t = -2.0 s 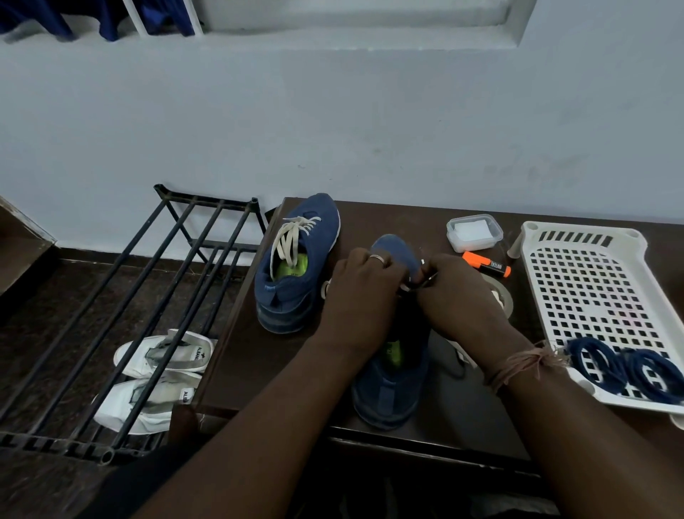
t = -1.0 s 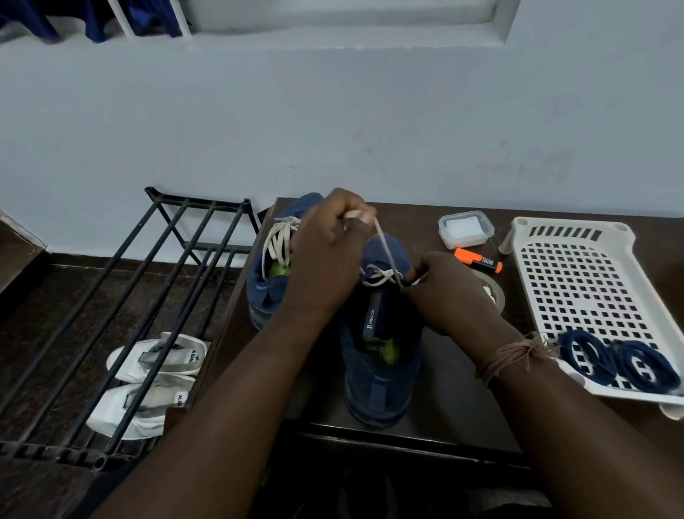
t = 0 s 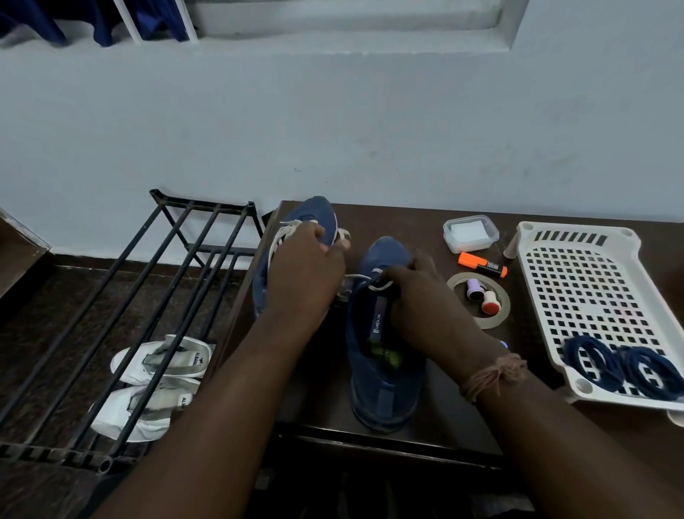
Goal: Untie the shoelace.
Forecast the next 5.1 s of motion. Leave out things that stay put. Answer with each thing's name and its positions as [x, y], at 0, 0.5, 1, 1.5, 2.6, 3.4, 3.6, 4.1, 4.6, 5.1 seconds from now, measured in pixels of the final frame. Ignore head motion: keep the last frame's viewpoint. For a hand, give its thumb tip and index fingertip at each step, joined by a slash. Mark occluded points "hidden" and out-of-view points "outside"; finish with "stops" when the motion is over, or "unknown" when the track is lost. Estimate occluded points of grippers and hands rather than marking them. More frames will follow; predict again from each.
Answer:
off-white shoelace: [366, 279] [383, 273] [382, 280] [384, 273] [404, 278] [403, 280] [400, 277] [401, 271] [401, 278] [369, 279]
left hand: [343, 235]/[331, 240] [361, 273]/[350, 287] [364, 272]/[352, 286] [361, 272]/[352, 286] [367, 285]/[389, 261] [400, 283]/[396, 281] [380, 272]/[374, 282] [387, 245]/[391, 251] [400, 274]/[387, 278] [368, 207]/[362, 235]
right hand: [395, 299]/[381, 278] [419, 268]/[427, 244] [416, 225]/[420, 249] [438, 224]/[435, 251] [418, 292]/[427, 296] [403, 294]/[432, 273] [403, 298]/[427, 281] stops

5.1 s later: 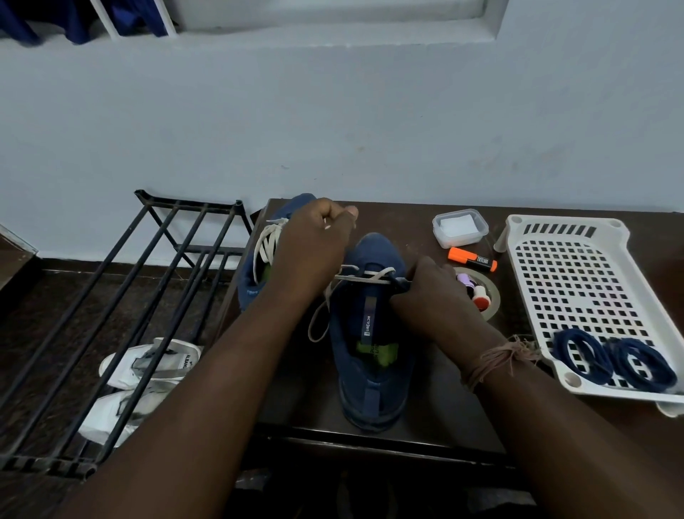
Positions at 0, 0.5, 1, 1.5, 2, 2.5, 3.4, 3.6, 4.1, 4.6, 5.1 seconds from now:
off-white shoelace: [355, 277] [350, 271] [360, 274] [350, 272] [349, 272] [358, 273] [384, 274] [410, 248] [416, 240] [414, 244] [411, 252]
left hand: [352, 204]/[346, 232] [333, 241]/[330, 252] [363, 265]/[340, 279] [339, 272]/[336, 284] [336, 273]/[333, 285] [330, 277]/[332, 285] [346, 283]/[342, 287] stops
right hand: [395, 298]/[411, 275] [396, 299]/[408, 274] [361, 294]/[365, 276] [367, 284]/[367, 272] [359, 269]/[365, 269] [367, 249]/[380, 242] [405, 277]/[410, 287] [419, 210]/[425, 231] [429, 202]/[418, 221] [427, 204]/[416, 230] [429, 218]/[424, 243]

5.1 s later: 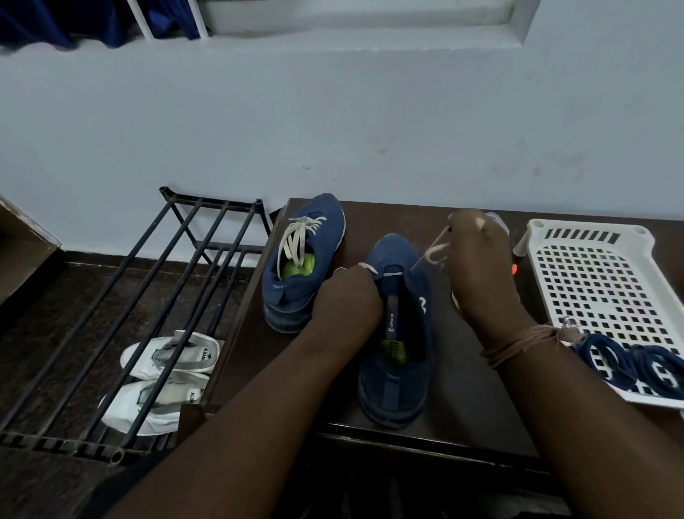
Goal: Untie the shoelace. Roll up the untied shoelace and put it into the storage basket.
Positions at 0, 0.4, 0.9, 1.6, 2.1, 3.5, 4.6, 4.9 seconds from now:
off-white shoelace: [436, 251] [426, 267] [423, 278] [452, 257] [443, 263] [412, 254] [409, 242] [424, 263]
left hand: [365, 281]/[364, 284] [364, 281]/[363, 285] [365, 282]/[364, 286] [383, 279]/[368, 265] [380, 222]/[392, 240] [390, 250]/[408, 246] [398, 237]/[419, 232] [418, 236]/[435, 255]
right hand: [455, 218]/[449, 244] [417, 261]/[427, 280] [409, 279]/[428, 287] [448, 219]/[442, 239] [421, 227]/[425, 246] [412, 237]/[407, 244] [416, 272]/[413, 286] [435, 243]/[430, 257]

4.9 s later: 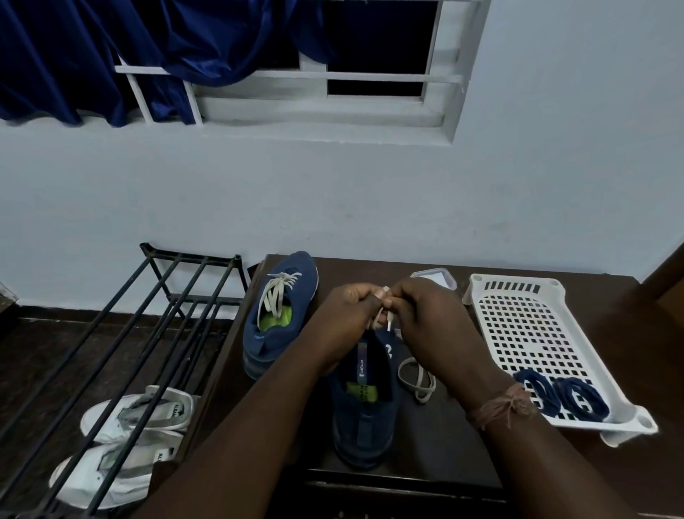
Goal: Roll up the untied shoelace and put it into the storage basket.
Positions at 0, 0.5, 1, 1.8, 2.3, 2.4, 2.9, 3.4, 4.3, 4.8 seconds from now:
off-white shoelace: [384, 314] [380, 326] [380, 329] [392, 325] [353, 289] [349, 287] [343, 306] [357, 292] [380, 296] [369, 304]
left hand: [378, 291]/[393, 307] [383, 290]/[397, 308] [384, 308]/[396, 325] [384, 342]/[403, 329] [358, 299]/[359, 281] [354, 300]/[351, 277] [340, 295]/[348, 289] [361, 299]/[367, 283] [378, 302]/[385, 291] [372, 303]/[380, 298]
right hand: [391, 297]/[388, 309] [385, 305]/[388, 320] [395, 303]/[392, 309] [407, 294]/[402, 297] [374, 326]/[374, 338] [369, 332]/[366, 342] [377, 348]/[372, 362] [374, 304]/[379, 304] [389, 300]/[392, 311] [386, 319]/[386, 332]

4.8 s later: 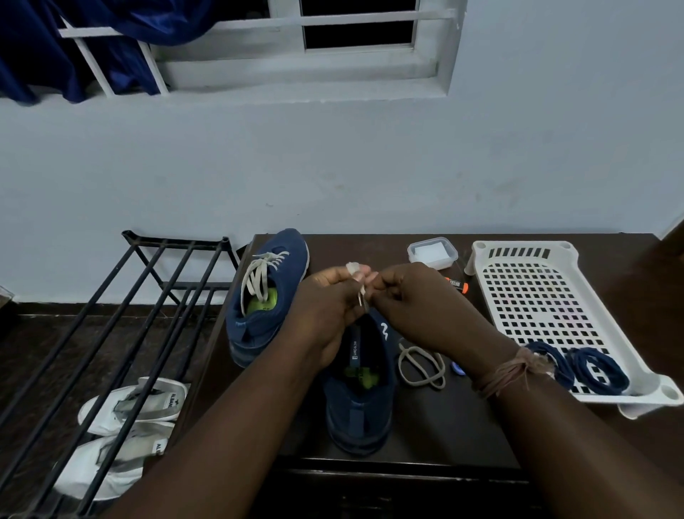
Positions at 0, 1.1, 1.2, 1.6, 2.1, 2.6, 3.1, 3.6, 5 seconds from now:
off-white shoelace: [358, 280] [389, 295] [389, 292] [371, 280] [373, 292] [347, 260] [382, 294] [334, 266] [349, 267]
left hand: [362, 279]/[371, 273] [376, 296]/[403, 290] [376, 296]/[404, 289] [374, 271]/[391, 260] [370, 271]/[388, 289] [339, 252]/[356, 242] [376, 274]/[401, 288] [326, 256]/[341, 251] [340, 265]/[353, 256]
right hand: [377, 295]/[378, 310] [400, 262]/[391, 261] [404, 256]/[394, 256] [390, 297]/[384, 308] [394, 260]/[384, 260] [368, 304]/[364, 318] [410, 252]/[396, 251] [358, 304]/[358, 318] [372, 282]/[361, 281]

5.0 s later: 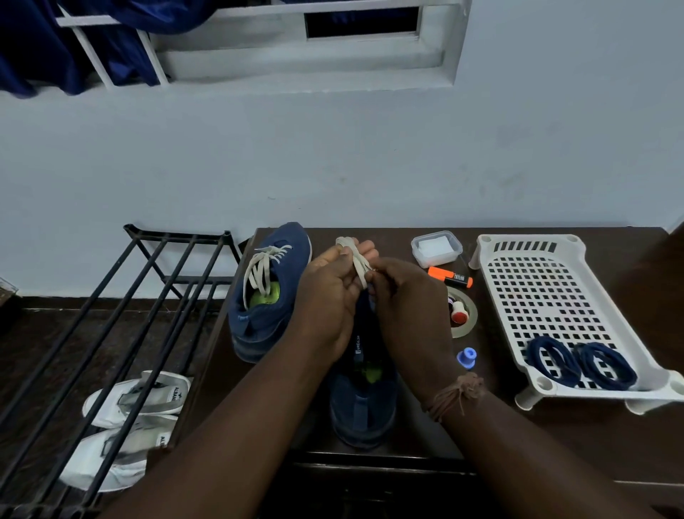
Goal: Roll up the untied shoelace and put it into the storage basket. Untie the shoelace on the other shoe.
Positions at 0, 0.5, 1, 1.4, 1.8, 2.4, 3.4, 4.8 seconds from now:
blue sneaker with white side logo: [362, 358] [362, 358] [362, 358] [362, 358] [362, 358] [362, 358] [362, 358] [295, 315]
off-white shoelace: [356, 258] [377, 249] [384, 256] [405, 258] [444, 259] [527, 260] [537, 262] [511, 270]
blue sneaker with off-white laces: [267, 291] [267, 291] [267, 291] [267, 291] [267, 291] [267, 291] [267, 291] [232, 248]
left hand: [347, 256]/[360, 247] [354, 241]/[385, 241] [356, 235]/[385, 251] [394, 263]/[413, 265] [379, 251]/[388, 248] [511, 249]/[496, 256] [514, 245]/[511, 253] [189, 248]/[179, 247]
right hand: [379, 273]/[368, 273] [382, 264]/[379, 279] [397, 275]/[391, 285] [421, 269]/[423, 287] [453, 260]/[465, 285] [525, 263]/[527, 276] [546, 253]/[556, 254] [315, 289]/[326, 287]

